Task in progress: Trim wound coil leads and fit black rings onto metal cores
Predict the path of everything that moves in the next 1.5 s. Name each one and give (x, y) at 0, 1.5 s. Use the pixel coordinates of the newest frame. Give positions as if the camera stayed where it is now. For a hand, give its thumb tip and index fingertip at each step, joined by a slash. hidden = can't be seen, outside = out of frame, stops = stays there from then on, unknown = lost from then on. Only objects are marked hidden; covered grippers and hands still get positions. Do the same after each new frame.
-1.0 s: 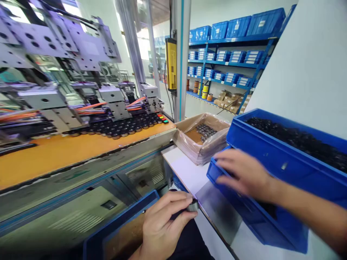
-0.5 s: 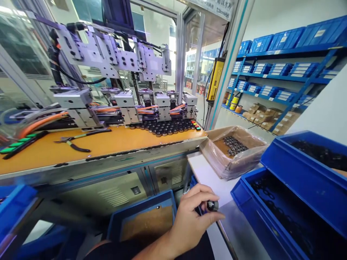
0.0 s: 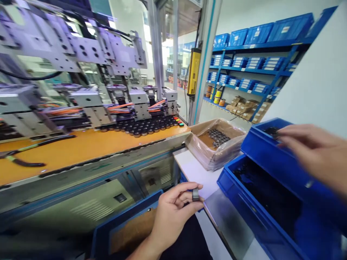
silver metal core: (196, 195) (219, 218)
black plastic ring: (275, 134) (219, 212)
left hand: (202, 205)/(198, 188) (221, 224)/(223, 214)
right hand: (288, 136)/(283, 136) (229, 219)/(223, 214)

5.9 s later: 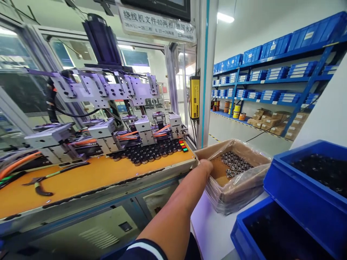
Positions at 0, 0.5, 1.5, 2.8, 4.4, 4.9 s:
silver metal core: hidden (210, 194) outside outside outside outside
left hand: (216, 170)/(214, 165) (215, 198)/(218, 188) outside outside outside outside

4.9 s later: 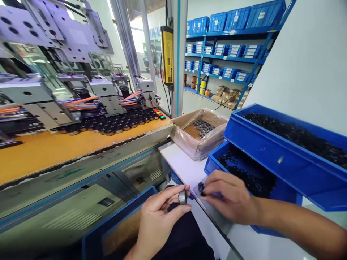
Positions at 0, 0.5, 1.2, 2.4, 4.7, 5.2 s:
silver metal core: (182, 198) (191, 199) (191, 202) (199, 196) hidden hidden
black plastic ring: (201, 188) (198, 199) (197, 202) (200, 192) hidden hidden
left hand: (190, 206)/(185, 188) (198, 207)/(196, 188) (199, 215)/(195, 191) (198, 197)/(199, 184) unknown
right hand: (203, 196)/(204, 197) (202, 201)/(199, 195) (206, 205)/(198, 201) (204, 199)/(203, 194) (231, 172)/(225, 176) (231, 172)/(223, 174)

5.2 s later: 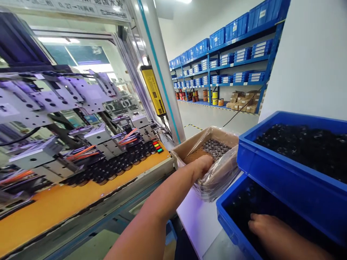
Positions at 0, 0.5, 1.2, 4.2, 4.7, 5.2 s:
silver metal core: hidden (185, 195) outside outside outside outside
left hand: (217, 166)/(215, 163) (187, 200)/(189, 189) outside outside outside outside
right hand: (260, 233)/(248, 234) (251, 223)/(250, 231) unknown

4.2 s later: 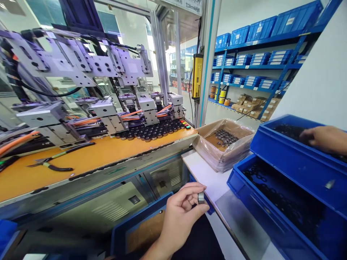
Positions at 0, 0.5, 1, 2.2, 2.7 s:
silver metal core: (201, 198) (219, 210) (224, 211) (229, 219) (230, 218)
left hand: (208, 208)/(203, 192) (226, 222)/(223, 201) (231, 223)/(229, 201) (237, 230)/(229, 212) (231, 222)/(232, 212)
right hand: (299, 121)/(300, 136) (236, 214)/(230, 210) (238, 219)/(233, 208) (240, 232)/(229, 212) (238, 220)/(234, 214)

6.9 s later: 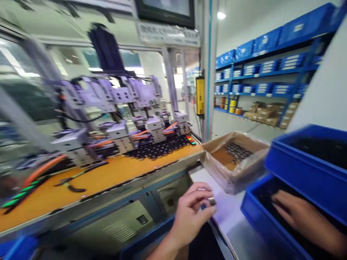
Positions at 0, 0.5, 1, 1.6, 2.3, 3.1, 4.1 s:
silver metal core: (212, 201) (208, 257) outside outside outside (207, 248) (212, 243)
left hand: (218, 207)/(218, 198) outside/(213, 253) outside/(225, 249) outside/(224, 244) outside/(223, 242) (207, 256)/(210, 255) (221, 259)/(215, 240)
right hand: (271, 199)/(271, 200) outside/(227, 258) outside outside outside/(228, 253) (295, 150)/(298, 147) (320, 166)/(318, 166)

